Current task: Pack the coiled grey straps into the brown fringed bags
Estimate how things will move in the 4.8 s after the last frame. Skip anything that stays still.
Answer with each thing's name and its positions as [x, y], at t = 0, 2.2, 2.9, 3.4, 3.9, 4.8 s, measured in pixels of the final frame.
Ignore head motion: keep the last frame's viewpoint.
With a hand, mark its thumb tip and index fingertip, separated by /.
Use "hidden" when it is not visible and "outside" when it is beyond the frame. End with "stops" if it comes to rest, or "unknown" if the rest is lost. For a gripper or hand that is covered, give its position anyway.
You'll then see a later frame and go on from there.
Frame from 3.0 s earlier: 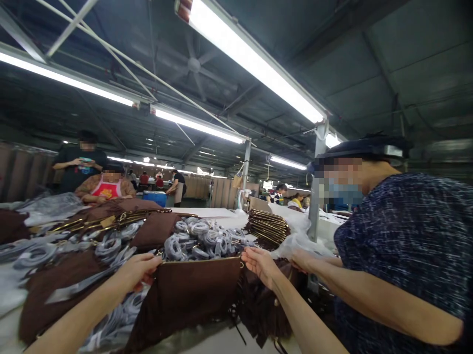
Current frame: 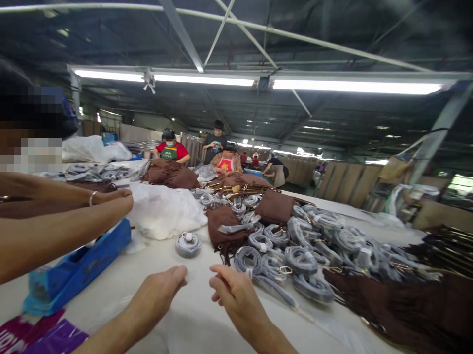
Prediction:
brown fringed bag: [275, 207] [281, 204] [301, 297] [315, 315] [298, 301] [295, 330]
left hand: [183, 281]/[181, 289] [268, 207]/[264, 205] [258, 326]/[267, 326] [256, 336]/[274, 327] [238, 310]/[248, 318] outside

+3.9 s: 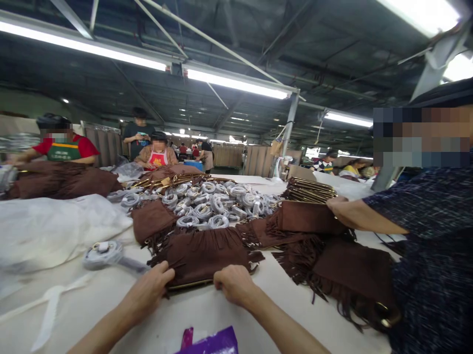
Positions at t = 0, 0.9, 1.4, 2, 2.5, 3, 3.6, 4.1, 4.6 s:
brown fringed bag: [205, 256] [201, 275] [205, 278] [213, 282] stops
coiled grey strap: [103, 255] [103, 255] [107, 251] [154, 261] [170, 310] [174, 294] [179, 296] [177, 308] [177, 310]
left hand: [159, 289]/[169, 289] [179, 319]/[185, 317] [121, 252]/[117, 252] [150, 255]/[161, 256] [181, 273]/[181, 282] [180, 257]/[184, 269] [185, 261]/[189, 280] [190, 266]/[192, 276] [194, 276]/[197, 280]
right hand: [227, 288]/[218, 290] [217, 282]/[221, 297] unknown

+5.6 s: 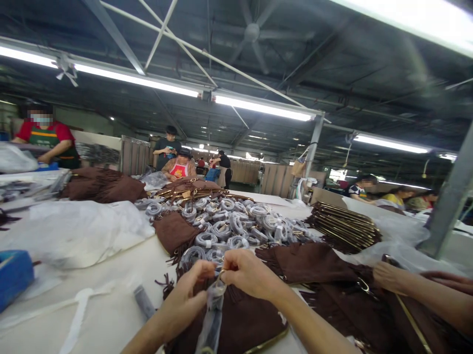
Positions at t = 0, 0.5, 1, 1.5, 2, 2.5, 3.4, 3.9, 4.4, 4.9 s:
coiled grey strap: [211, 323] [208, 326] [203, 331] [209, 319] [215, 325] [217, 329] [209, 323] [195, 315] [204, 323] [208, 333]
left hand: [215, 287]/[219, 276] [227, 279]/[226, 304] [223, 311]/[219, 330] [216, 287]/[223, 289] [215, 283]/[213, 304] [222, 296]/[225, 294] [216, 285]/[213, 291] [205, 277]/[209, 276] [210, 286]/[220, 281] [218, 278]/[218, 297]
right hand: [228, 278]/[228, 279] [228, 269]/[228, 271] [226, 273]/[226, 277] [224, 266]/[226, 270] [226, 271]/[228, 276] [230, 273]/[234, 285] [227, 260]/[231, 267] [231, 274]/[232, 296] [218, 284]/[223, 309] [225, 291]/[226, 296]

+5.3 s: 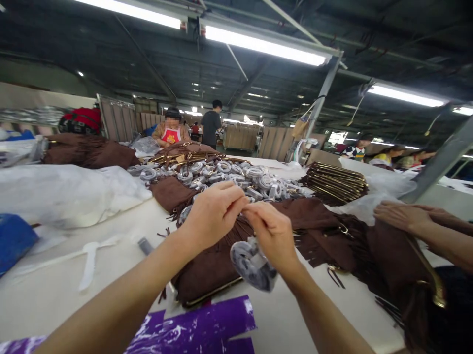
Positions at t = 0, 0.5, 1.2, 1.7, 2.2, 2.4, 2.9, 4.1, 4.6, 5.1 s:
brown fringed bag: [211, 264] [223, 258] [222, 252] [221, 252] [223, 251] [222, 250] [222, 250] [224, 245] [216, 245] [215, 246]
coiled grey strap: [253, 264] [302, 319] [248, 307] [237, 304] [234, 303] [233, 305] [223, 302] [214, 289] [210, 284] [210, 285]
left hand: [242, 204]/[240, 214] [205, 258]/[203, 270] [196, 244]/[193, 252] [196, 257]/[206, 242] [190, 263]/[199, 252] [190, 261]/[197, 248] [187, 260]/[200, 249] [204, 254]/[198, 260] [203, 254]/[201, 259] [198, 246]/[193, 254]
right hand: [249, 213]/[239, 215] [259, 265]/[259, 277] [211, 266]/[213, 267] [200, 266]/[206, 267] [202, 264]/[207, 267] [205, 266]/[206, 268] [198, 259]/[200, 257] [205, 231]/[196, 222] [210, 230]/[209, 231] [197, 236]/[200, 236]

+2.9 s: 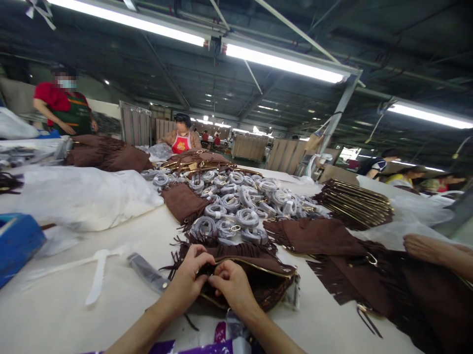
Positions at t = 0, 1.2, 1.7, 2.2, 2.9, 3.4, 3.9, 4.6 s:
coiled grey strap: [240, 336] [235, 323] [229, 315] [231, 318] [228, 325] [228, 327] [227, 330] [223, 339]
left hand: [200, 279]/[215, 268] [223, 277]/[215, 283] [222, 276]/[218, 282] [217, 267]/[210, 275] [215, 273]/[213, 284] stops
right hand: [212, 279]/[214, 277] [222, 249]/[214, 238] [230, 249]/[227, 249] [218, 257]/[218, 255] [215, 267]/[213, 273] [217, 271]/[213, 282] [216, 275]/[216, 278] [223, 317]/[220, 311]

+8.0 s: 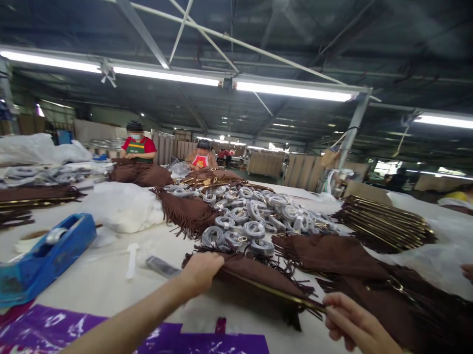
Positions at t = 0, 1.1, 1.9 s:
brown fringed bag: [255, 283] [253, 264] [260, 280]
left hand: [215, 270]/[221, 271] [214, 229]/[218, 232] [226, 261]/[228, 264]

